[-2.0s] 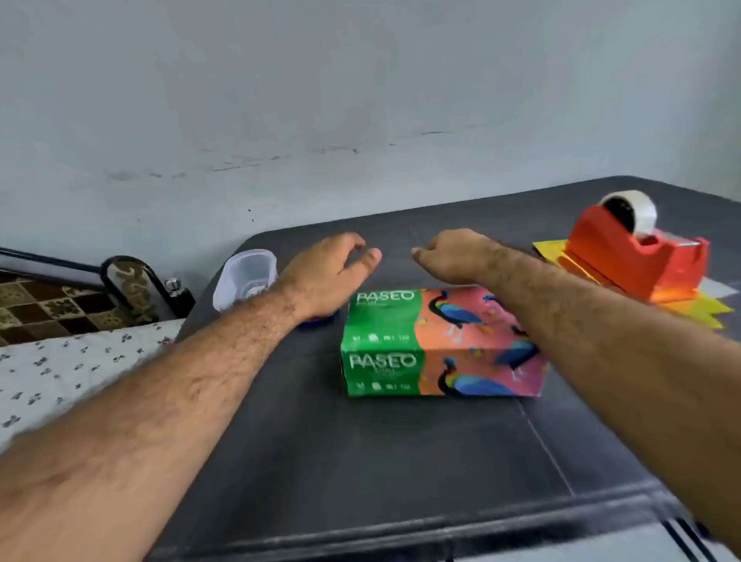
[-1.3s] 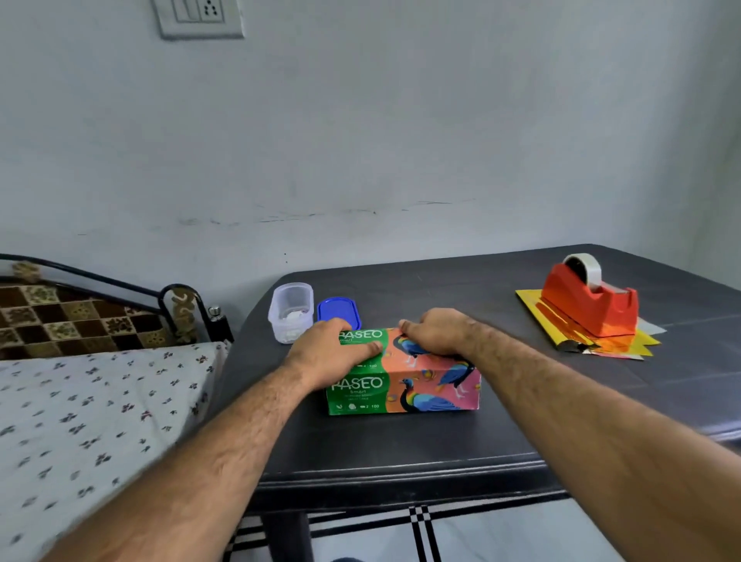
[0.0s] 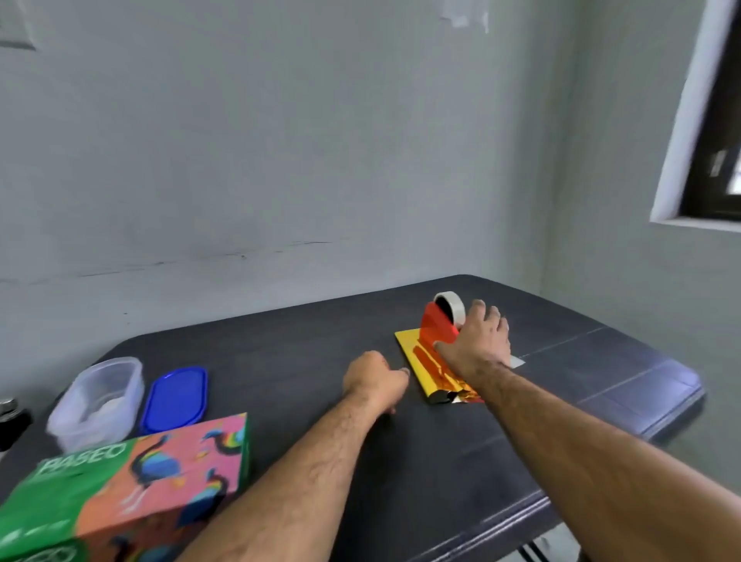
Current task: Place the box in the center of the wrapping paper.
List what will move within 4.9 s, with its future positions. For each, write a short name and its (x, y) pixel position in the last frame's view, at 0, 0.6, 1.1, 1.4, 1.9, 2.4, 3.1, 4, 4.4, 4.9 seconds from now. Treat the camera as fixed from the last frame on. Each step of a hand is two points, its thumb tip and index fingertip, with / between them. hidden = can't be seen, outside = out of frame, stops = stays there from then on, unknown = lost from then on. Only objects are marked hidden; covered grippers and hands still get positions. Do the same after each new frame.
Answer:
gold and silver foil wrapping paper: (438, 371) (451, 366) (451, 362) (440, 381) (424, 382) (389, 391) (353, 345) (357, 358) (334, 361) (363, 341)
red tape dispenser: (442, 327) (463, 329) (507, 319) (508, 334) stops
left hand: (408, 370)/(392, 379) (446, 377)/(428, 372) (416, 383)/(413, 382) (394, 398)/(389, 396) (380, 371)/(376, 376) (330, 352)/(334, 362) (321, 325)/(323, 326) (300, 304)/(309, 296) (277, 322)/(277, 314) (301, 278)/(304, 280)
right hand: (437, 347)/(482, 305) (455, 342)/(488, 335) (494, 327)/(534, 323) (500, 343)/(538, 340) (453, 333)/(468, 351) (381, 419)/(381, 369) (386, 309)/(361, 296) (380, 310)/(396, 269) (360, 357)/(370, 371) (357, 312)/(349, 306)

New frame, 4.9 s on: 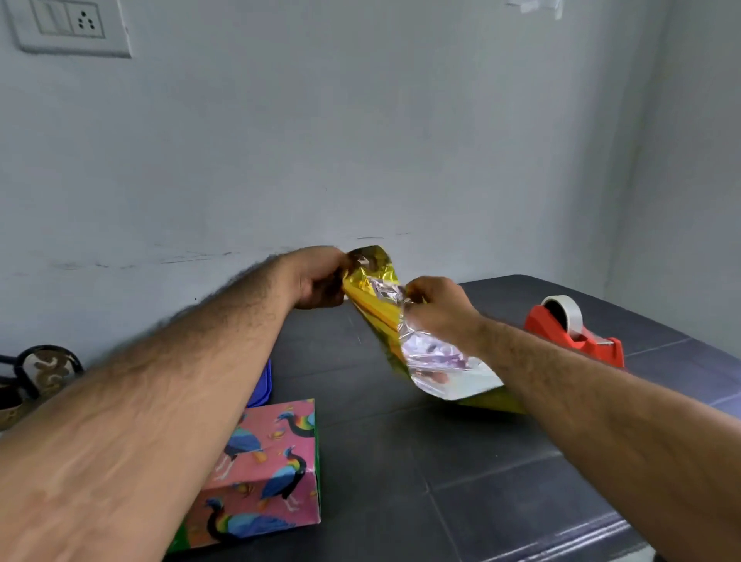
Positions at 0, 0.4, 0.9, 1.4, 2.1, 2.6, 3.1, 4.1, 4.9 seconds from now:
green and pink Paseo tissue box: (249, 475) (249, 475) (249, 475) (249, 475) (249, 475) (249, 475) (249, 475) (324, 455) (423, 351)
gold and silver foil wrapping paper: (419, 342) (463, 346) (452, 386) (463, 420) (442, 441) (435, 436) (434, 447) stops
left hand: (357, 275)/(362, 278) (402, 296)/(419, 298) (395, 318)/(364, 322) (401, 396)/(385, 386) (413, 403)/(390, 388) (394, 379)/(380, 345) (378, 405)/(367, 389) (368, 435)/(363, 325) (380, 335)/(372, 337)
right hand: (412, 311)/(404, 305) (431, 280)/(442, 284) (447, 310)/(452, 306) (466, 343)/(452, 318) (412, 447)/(410, 381) (411, 441)/(408, 375) (395, 430)/(392, 381) (388, 371)/(385, 367) (456, 340)/(455, 311)

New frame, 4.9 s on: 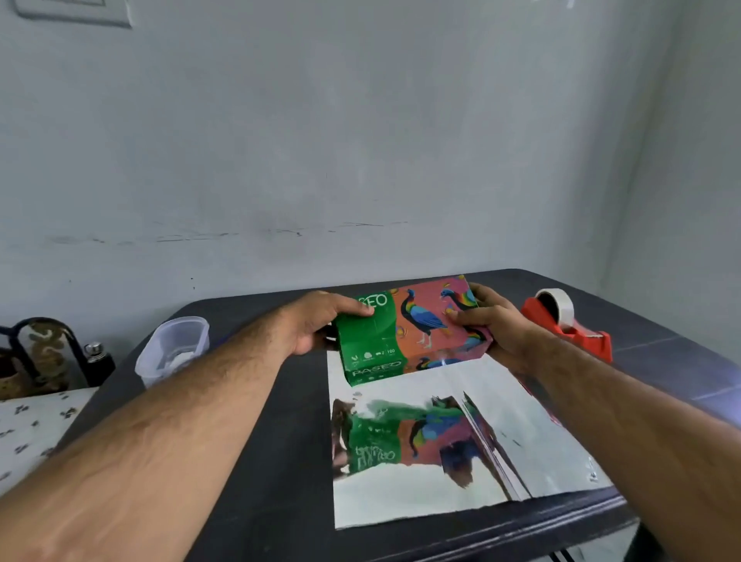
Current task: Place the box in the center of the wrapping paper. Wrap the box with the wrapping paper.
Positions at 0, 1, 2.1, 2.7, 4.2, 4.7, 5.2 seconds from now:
green and pink Paseo tissue box: (411, 329) (415, 362) (417, 365) (418, 365) (420, 362) stops
left hand: (373, 318)/(365, 320) (394, 389)/(390, 336) (387, 385)/(355, 351) (386, 410)/(333, 339) (388, 380)/(387, 327) (408, 358)/(390, 315) (367, 311)/(367, 312)
right hand: (447, 326)/(448, 298) (450, 381)/(458, 338) (401, 392)/(387, 336) (389, 368)/(416, 325) (465, 368)/(446, 332) (448, 336)/(458, 338) (447, 300)/(447, 312)

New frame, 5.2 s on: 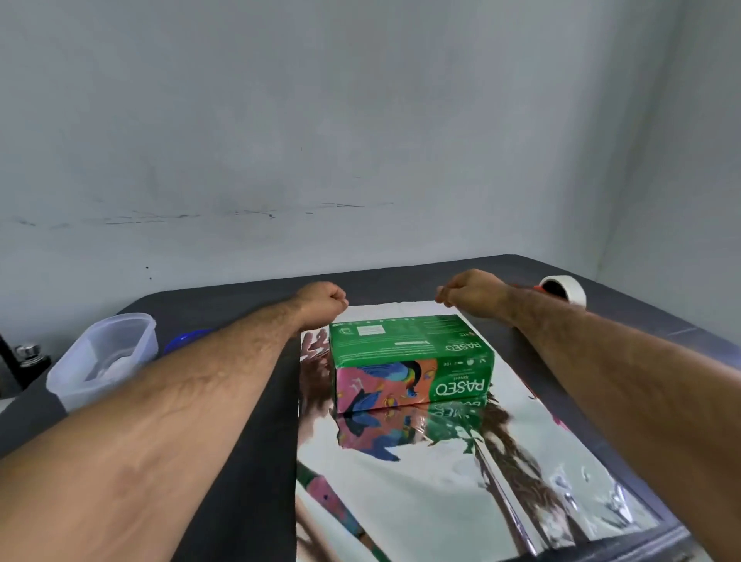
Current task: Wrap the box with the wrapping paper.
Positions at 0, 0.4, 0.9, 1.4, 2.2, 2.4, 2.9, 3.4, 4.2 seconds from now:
gold and silver foil wrapping paper: (423, 435) (418, 423) (427, 417) (433, 421) (430, 436) (434, 424) (434, 425) (440, 425) (328, 561)
left hand: (345, 303)/(346, 304) (355, 321)/(349, 310) (358, 293)/(370, 275) (366, 292)/(376, 276) (351, 283)/(363, 266) (356, 281)/(365, 254) (405, 380)/(417, 332) (419, 439)/(432, 413) (278, 540)/(315, 503)
right hand: (437, 290)/(438, 303) (435, 291)/(440, 296) (452, 288)/(404, 244) (443, 292)/(427, 273) (464, 276)/(451, 275) (476, 256)/(459, 251) (496, 256)/(480, 263) (495, 258)/(476, 257) (434, 277)/(419, 275)

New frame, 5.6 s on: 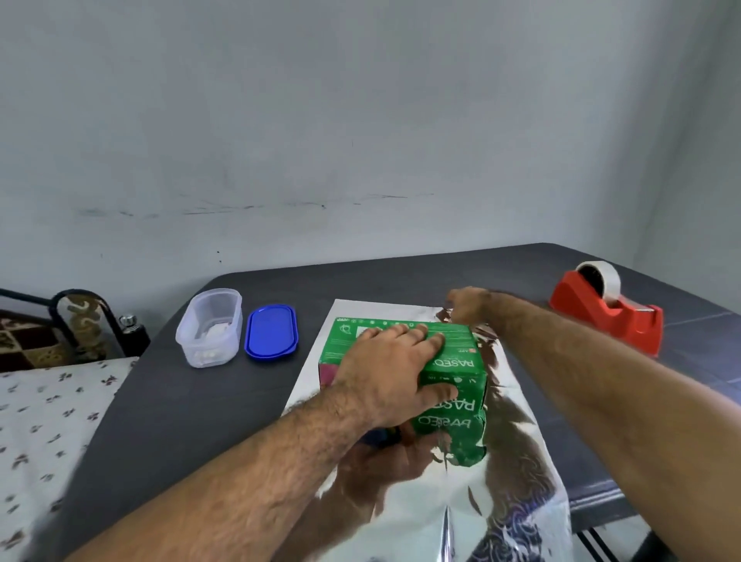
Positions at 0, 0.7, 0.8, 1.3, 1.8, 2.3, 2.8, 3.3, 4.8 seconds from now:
gold and silver foil wrapping paper: (417, 440) (413, 433) (411, 426) (406, 427) (403, 439) (400, 456) (411, 449) (411, 445) (425, 426)
left hand: (458, 385)/(442, 326) (464, 374)/(432, 326) (449, 333)/(425, 319) (367, 302)/(386, 257) (329, 304)/(346, 304) (318, 356)/(343, 348) (366, 369)/(373, 349) (368, 367)/(373, 352) (402, 363)/(405, 347)
right hand: (450, 324)/(454, 319) (459, 303)/(438, 281) (468, 298)/(448, 278) (457, 298)/(438, 290) (466, 315)/(454, 313) (437, 383)/(420, 356) (437, 376)/(423, 339) (431, 366)/(421, 346) (492, 289)/(499, 288)

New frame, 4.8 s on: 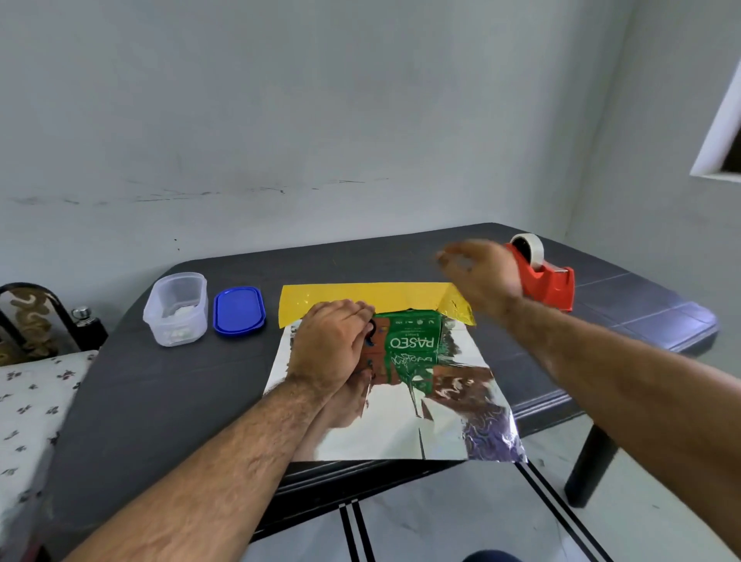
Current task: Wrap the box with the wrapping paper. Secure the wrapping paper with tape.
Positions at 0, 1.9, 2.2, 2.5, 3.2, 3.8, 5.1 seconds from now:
gold and silver foil wrapping paper: (388, 377) (389, 374) (388, 376) (388, 378) (391, 378) (364, 377) (371, 372)
piece of clear tape: hidden hidden (539, 282) (539, 285) (444, 257) (375, 307) (369, 320)
right hand: (440, 256)/(447, 256) (544, 262)/(553, 263) (545, 280)/(565, 291) (543, 281)/(563, 294) (444, 253)/(456, 260) (376, 302)/(389, 303) (368, 318)/(372, 322)

